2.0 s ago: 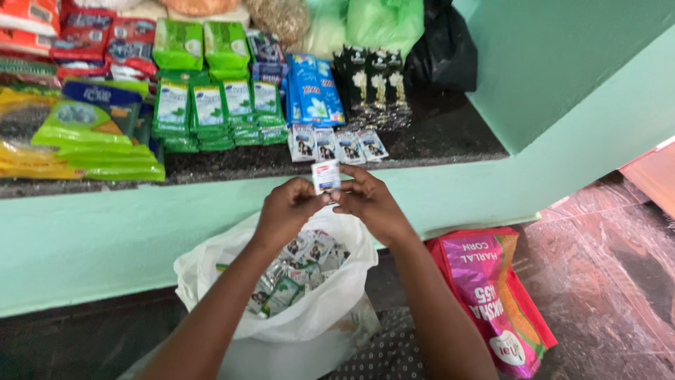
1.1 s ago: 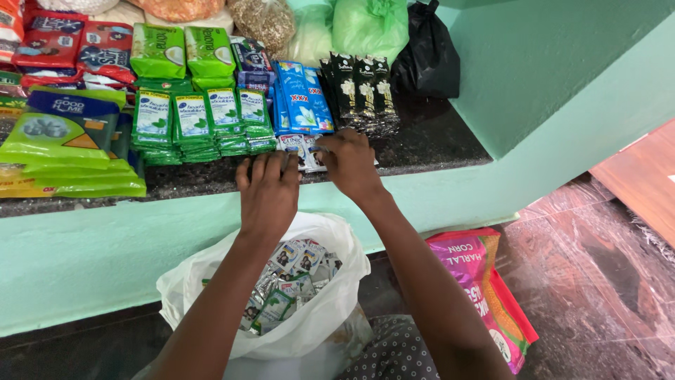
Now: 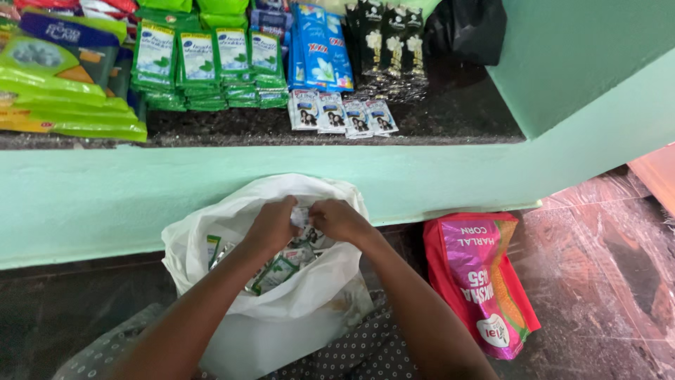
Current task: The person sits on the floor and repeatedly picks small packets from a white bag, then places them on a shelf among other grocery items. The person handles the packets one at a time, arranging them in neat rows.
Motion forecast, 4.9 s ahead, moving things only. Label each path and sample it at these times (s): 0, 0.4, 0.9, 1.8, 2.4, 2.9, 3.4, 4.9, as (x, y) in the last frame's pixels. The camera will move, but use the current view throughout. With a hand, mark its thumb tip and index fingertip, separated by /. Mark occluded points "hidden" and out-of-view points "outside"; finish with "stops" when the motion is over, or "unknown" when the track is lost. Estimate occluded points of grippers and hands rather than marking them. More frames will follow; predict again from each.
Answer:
white shampoo sachet: (301, 218) (327, 140) (358, 116) (351, 118) stops
white shampoo sachet: hidden hidden hidden hidden hidden (300, 221) (353, 137) (373, 118)
left hand: (303, 232)/(297, 206) (323, 148)/(312, 119) (352, 141)/(342, 108) (329, 181)/(327, 163) (292, 233)/(286, 222) (294, 216)/(294, 214) (330, 162)/(329, 150) (368, 146)/(372, 123)
right hand: (313, 222)/(312, 216) (333, 169)/(353, 123) (375, 126)/(371, 113) (364, 158)/(351, 145) (310, 228)/(305, 210) (305, 214)/(305, 193) (362, 152)/(362, 124) (390, 117)/(387, 104)

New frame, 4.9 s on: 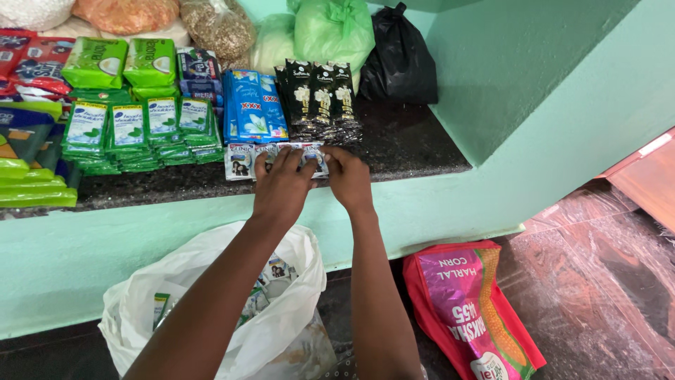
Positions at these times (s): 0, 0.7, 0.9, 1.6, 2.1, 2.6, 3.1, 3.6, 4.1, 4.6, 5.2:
green shampoo sachet: hidden hidden hidden (237, 278) (237, 268) (217, 176) (155, 127) (140, 127) (125, 134) (126, 133) (118, 137)
left hand: (313, 184)/(314, 163) (312, 196)/(313, 176) (277, 271)/(280, 264) (229, 270)/(230, 267) (229, 276)/(223, 275) (186, 185)/(189, 190) (106, 168)/(94, 149) (96, 165)/(97, 155) (95, 164)/(96, 144) (94, 163)/(97, 142) (79, 152)/(73, 124)
right hand: (329, 155)/(325, 144) (343, 152)/(342, 140) (301, 162)/(303, 164) (251, 271)/(254, 265) (248, 281)/(245, 259) (230, 180)/(240, 157) (165, 120)/(166, 90) (150, 117)/(139, 113) (139, 130)/(118, 120) (143, 128)/(133, 121) (150, 126)/(125, 117)

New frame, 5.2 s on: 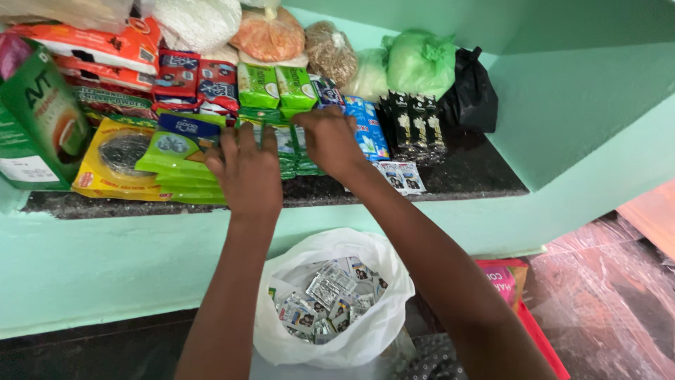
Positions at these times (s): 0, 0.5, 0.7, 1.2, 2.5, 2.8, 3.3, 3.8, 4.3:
green shampoo sachet: (282, 139) (297, 141) stops
white shampoo sachet: hidden hidden hidden (353, 258) (368, 174) stops
green shampoo sachet: hidden hidden hidden hidden hidden hidden hidden (358, 258) (337, 187)
left hand: (265, 150)/(264, 127) (340, 281)/(332, 275) (323, 320)/(322, 283) (345, 258)/(333, 253) (363, 208)/(363, 181) (362, 214)/(365, 187) (345, 276)/(349, 263) (351, 265)/(342, 268) (331, 166)/(319, 159)
right hand: (312, 132)/(292, 123) (352, 318)/(331, 284) (354, 316)/(333, 280) (366, 258)/(359, 251) (380, 172)/(374, 169) (377, 176)/(368, 171) (360, 268)/(355, 258) (369, 244)/(360, 250) (350, 201)/(352, 175)

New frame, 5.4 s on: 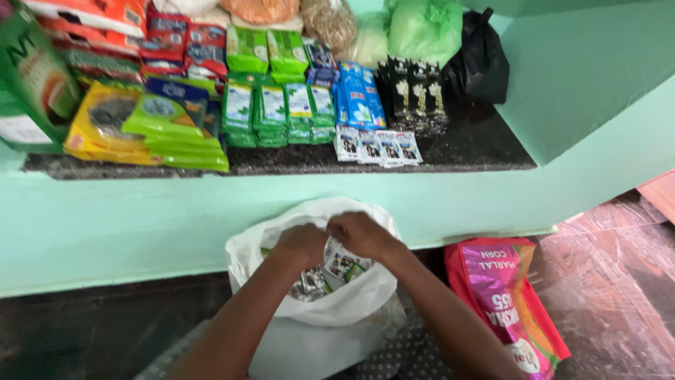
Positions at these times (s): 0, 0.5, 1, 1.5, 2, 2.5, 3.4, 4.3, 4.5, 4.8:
white shampoo sachet: hidden (324, 251) (335, 204) (394, 140) (369, 146) (381, 131) (378, 145) (386, 141) stops
left hand: (318, 249)/(317, 243) (330, 250)/(325, 239) (333, 201)/(335, 199) (363, 173)/(372, 159) (356, 178)/(370, 161) (365, 169)/(373, 148) (368, 174)/(371, 156) (349, 239)/(351, 234) (336, 250)/(342, 240) (336, 266)/(334, 254)
right hand: (333, 234)/(330, 233) (340, 257)/(331, 250) (360, 209)/(350, 206) (406, 155)/(406, 139) (381, 161)/(378, 145) (401, 137)/(400, 128) (392, 145)/(395, 136) (363, 206)/(360, 205) (351, 238)/(350, 228) (351, 250)/(347, 249)

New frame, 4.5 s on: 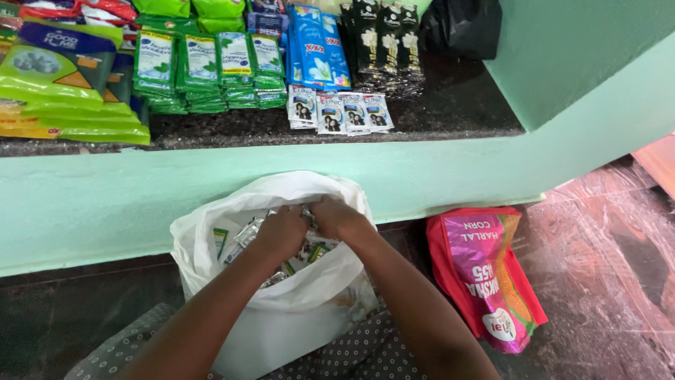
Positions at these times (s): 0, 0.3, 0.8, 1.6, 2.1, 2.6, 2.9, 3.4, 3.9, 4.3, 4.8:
white shampoo sachet: (302, 106) (302, 106) (302, 106) hidden hidden hidden hidden hidden (293, 119) (300, 111) (300, 111)
white shampoo sachet: hidden hidden (309, 225) (359, 123) (340, 127) (335, 126) (334, 126) (341, 130) (344, 127) (355, 116) (355, 116)
left hand: (296, 241)/(303, 228) (294, 258)/(294, 244) (293, 235)/(295, 232) (347, 142)/(345, 111) (342, 147)/(343, 114) (342, 145)/(348, 108) (340, 153)/(342, 128) (347, 158)/(346, 121) (362, 152)/(362, 130) (311, 247)/(314, 228) (300, 229)/(306, 215)
right hand: (314, 226)/(314, 214) (315, 239)/(312, 237) (318, 238)/(308, 222) (377, 126)/(378, 117) (362, 137)/(358, 124) (352, 144)/(355, 125) (356, 142)/(356, 126) (397, 137)/(393, 116) (407, 133)/(403, 123) (318, 192)/(313, 190) (325, 232)/(325, 227)

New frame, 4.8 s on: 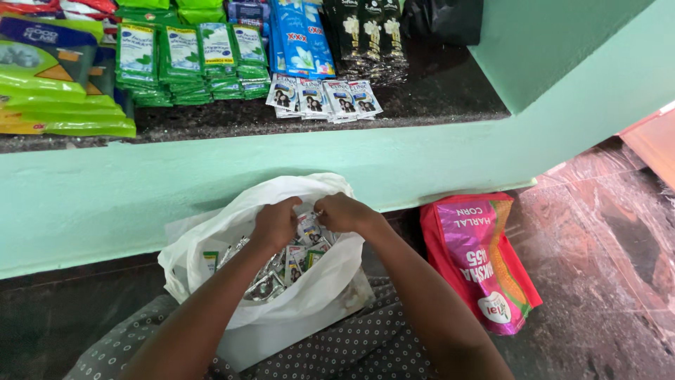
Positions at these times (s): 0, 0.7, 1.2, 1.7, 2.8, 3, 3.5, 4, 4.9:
white shampoo sachet: (307, 221) (409, 98) (382, 106) (379, 106) (370, 103) stops
white shampoo sachet: hidden hidden hidden hidden (288, 222) (295, 217) (291, 175) (304, 96) (291, 100)
left hand: (295, 217)/(301, 204) (372, 127)/(378, 104) (364, 128)/(367, 105) (367, 130)/(371, 109) (269, 246)/(273, 231) (280, 227)/(278, 225) (275, 169)/(281, 161) (278, 121)/(279, 95) (278, 136)/(282, 103)
right hand: (321, 220)/(320, 216) (410, 108)/(416, 101) (388, 115)/(387, 103) (394, 110)/(391, 100) (308, 247)/(304, 224) (307, 215)/(306, 203) (301, 172)/(293, 157) (310, 111)/(311, 96) (298, 117)/(296, 110)

